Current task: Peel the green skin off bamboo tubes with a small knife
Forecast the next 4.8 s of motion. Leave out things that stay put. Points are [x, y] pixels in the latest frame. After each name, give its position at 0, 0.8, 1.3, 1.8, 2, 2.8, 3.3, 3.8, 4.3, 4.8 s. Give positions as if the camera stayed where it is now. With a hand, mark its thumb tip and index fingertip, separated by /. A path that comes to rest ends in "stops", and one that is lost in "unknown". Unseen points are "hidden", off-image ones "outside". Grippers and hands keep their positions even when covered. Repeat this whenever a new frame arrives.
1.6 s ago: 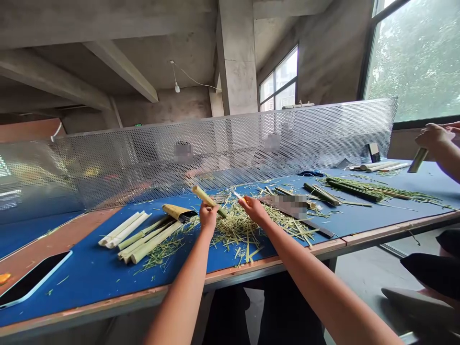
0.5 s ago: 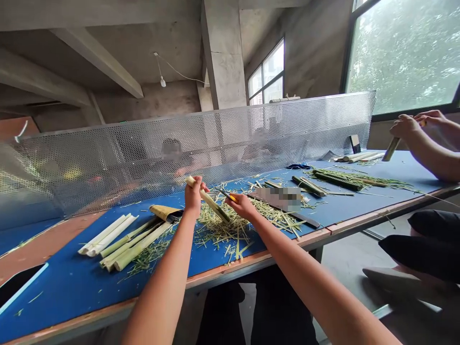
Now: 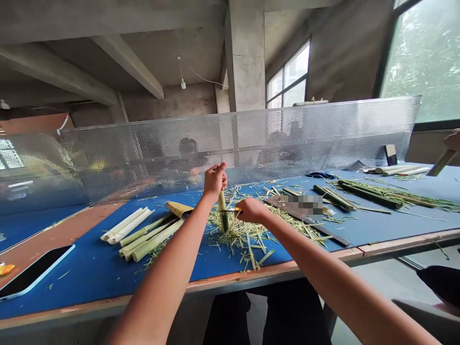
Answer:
partly peeled bamboo tube: [222, 203] [219, 206] [220, 204] [215, 205] [214, 205] [223, 203] [224, 203] [197, 216] [206, 205] [227, 215]
small yellow-handled knife: [236, 210] [235, 219] [235, 212] [230, 219] [228, 213] [234, 207] [237, 214] [243, 212] [241, 191] [240, 207]
left hand: [225, 159]/[219, 173] [229, 161]/[223, 173] [227, 161]/[221, 172] [218, 162]/[212, 174] [219, 164]/[212, 175] [230, 158]/[225, 171] [231, 159]/[226, 171] [187, 211]/[188, 206] [208, 219]/[207, 217] [237, 214]/[231, 219]
right hand: [237, 212]/[241, 215] [238, 217]/[242, 216] [238, 213]/[242, 212] [234, 216]/[237, 214] [229, 216]/[234, 213] [236, 209]/[241, 209] [237, 217]/[242, 216] [238, 213]/[246, 218] [238, 194]/[239, 200] [242, 208]/[243, 210]

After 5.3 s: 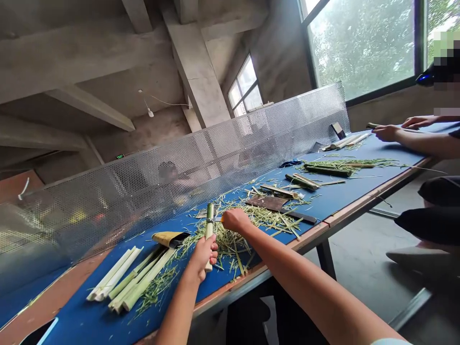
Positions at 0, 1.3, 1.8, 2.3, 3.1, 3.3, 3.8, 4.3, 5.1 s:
partly peeled bamboo tube: [209, 236] [204, 236] [202, 248] [204, 248] [202, 247] [202, 247] [205, 245] [203, 250] [203, 254]
small yellow-handled knife: [221, 219] [217, 207] [220, 216] [223, 209] [231, 202] [229, 216] [221, 228] [221, 216] [229, 201]
left hand: [219, 233]/[212, 239] [214, 235]/[207, 243] [213, 249]/[206, 257] [219, 257]/[210, 253] [216, 250]/[209, 254] [218, 250]/[210, 255] [219, 252]/[209, 252] [216, 256]/[207, 260] [219, 258]/[211, 261]
right hand: [225, 221]/[227, 222] [223, 209]/[224, 210] [222, 217]/[226, 219] [218, 213]/[225, 212] [230, 206]/[235, 208] [230, 219]/[234, 220] [224, 226]/[227, 226] [223, 218]/[227, 219] [235, 201]/[238, 204]

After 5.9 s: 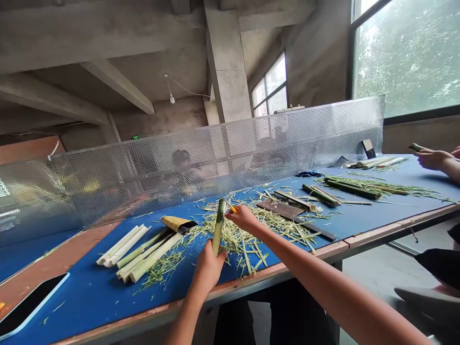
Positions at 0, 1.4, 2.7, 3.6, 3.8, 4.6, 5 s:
partly peeled bamboo tube: [216, 238] [218, 224] [214, 221] [211, 222] [211, 225] [213, 224] [208, 223]
small yellow-handled knife: [233, 209] [247, 207] [249, 230] [236, 209] [234, 205] [228, 220] [220, 201]
left hand: [224, 251]/[219, 249] [226, 227]/[221, 233] [222, 226]/[218, 230] [219, 226]/[216, 230] [219, 226]/[216, 230] [221, 230]/[217, 231] [218, 227]/[214, 231]
right hand: [228, 216]/[232, 221] [246, 212]/[247, 215] outside unknown

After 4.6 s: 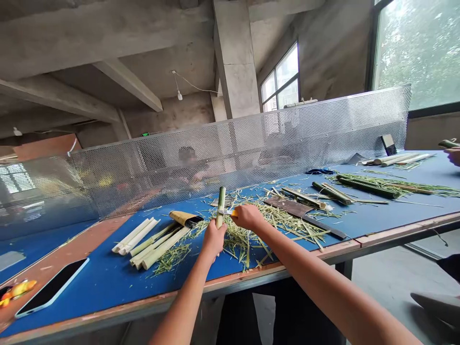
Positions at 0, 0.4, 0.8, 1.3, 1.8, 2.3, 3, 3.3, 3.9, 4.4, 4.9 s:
partly peeled bamboo tube: [219, 218] [215, 217] [212, 232] [215, 235] [221, 234] [217, 228] [218, 238] [218, 242] [212, 228] [221, 231] [219, 220]
small yellow-handled knife: [234, 215] [226, 196] [230, 205] [242, 205] [235, 213] [234, 221] [235, 218] [235, 225] [247, 201] [238, 200] [247, 200]
left hand: [227, 224]/[224, 225] [224, 221]/[221, 225] [221, 235]/[216, 238] [224, 239]/[218, 244] [228, 236]/[225, 240] [225, 231]/[221, 235] [226, 244]/[223, 248] [226, 247]/[222, 251] [221, 230]/[215, 236] [229, 232]/[223, 238] [228, 223]/[222, 227]
right hand: [234, 218]/[238, 218] [235, 197]/[236, 198] [237, 206]/[238, 208] [246, 208]/[246, 206] [241, 215]/[242, 218] [238, 222]/[239, 222] [243, 217]/[243, 218] [242, 224]/[243, 222] [249, 204]/[252, 206] [241, 204]/[241, 205] [247, 202]/[249, 204]

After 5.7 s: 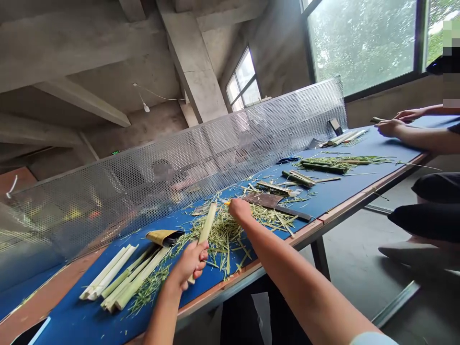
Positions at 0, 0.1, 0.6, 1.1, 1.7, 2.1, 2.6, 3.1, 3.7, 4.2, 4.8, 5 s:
partly peeled bamboo tube: [203, 239] [197, 240] [197, 219] [200, 221] [207, 226] [204, 225] [207, 228] [205, 227] [204, 225] [205, 225] [199, 226] [201, 227]
small yellow-handled knife: [228, 202] [230, 201] [227, 204] [219, 212] [225, 207] [217, 224] [225, 209] [222, 208] [224, 209] [222, 206] [226, 206] [222, 214]
left hand: [210, 239]/[206, 246] [207, 240]/[203, 248] [199, 217]/[202, 222] [203, 226]/[204, 229] [209, 232]/[209, 236] [207, 233]/[207, 238] [209, 233]/[208, 238] [209, 229]/[209, 234] [205, 233]/[206, 238] [207, 232]/[206, 234] [201, 235]/[201, 237] [202, 234]/[204, 239]
right hand: [232, 205]/[232, 207] [233, 204]/[235, 206] [230, 208]/[229, 202] [216, 214]/[223, 213] [221, 210]/[230, 214] [213, 226]/[224, 225] [220, 211]/[230, 213] [217, 214]/[227, 214] [219, 212]/[228, 217] [219, 210]/[229, 211] [225, 206]/[234, 211] [217, 216]/[227, 220]

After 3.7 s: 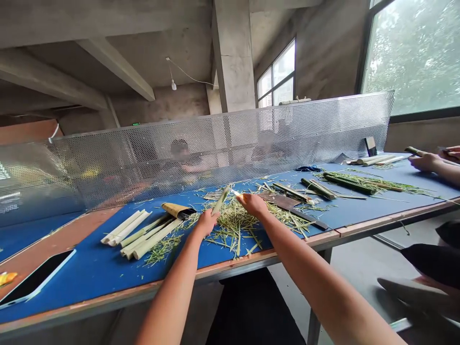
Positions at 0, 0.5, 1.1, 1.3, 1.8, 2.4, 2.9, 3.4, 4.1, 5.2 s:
partly peeled bamboo tube: [218, 206] [219, 206] [214, 206] [215, 206] [218, 211] [218, 207] [217, 205] [221, 209] [208, 209] [207, 216]
small yellow-handled knife: [239, 196] [238, 193] [241, 194] [237, 200] [238, 198] [232, 202] [229, 206] [242, 193] [226, 198] [262, 193]
right hand: [235, 198]/[241, 205] [235, 195]/[242, 200] [241, 194]/[248, 201] [233, 200]/[240, 207] [234, 198]/[241, 206] [228, 203]/[237, 208] [226, 208]/[234, 211] [242, 192]/[248, 200] [225, 200]/[228, 205] [244, 189]/[244, 190]

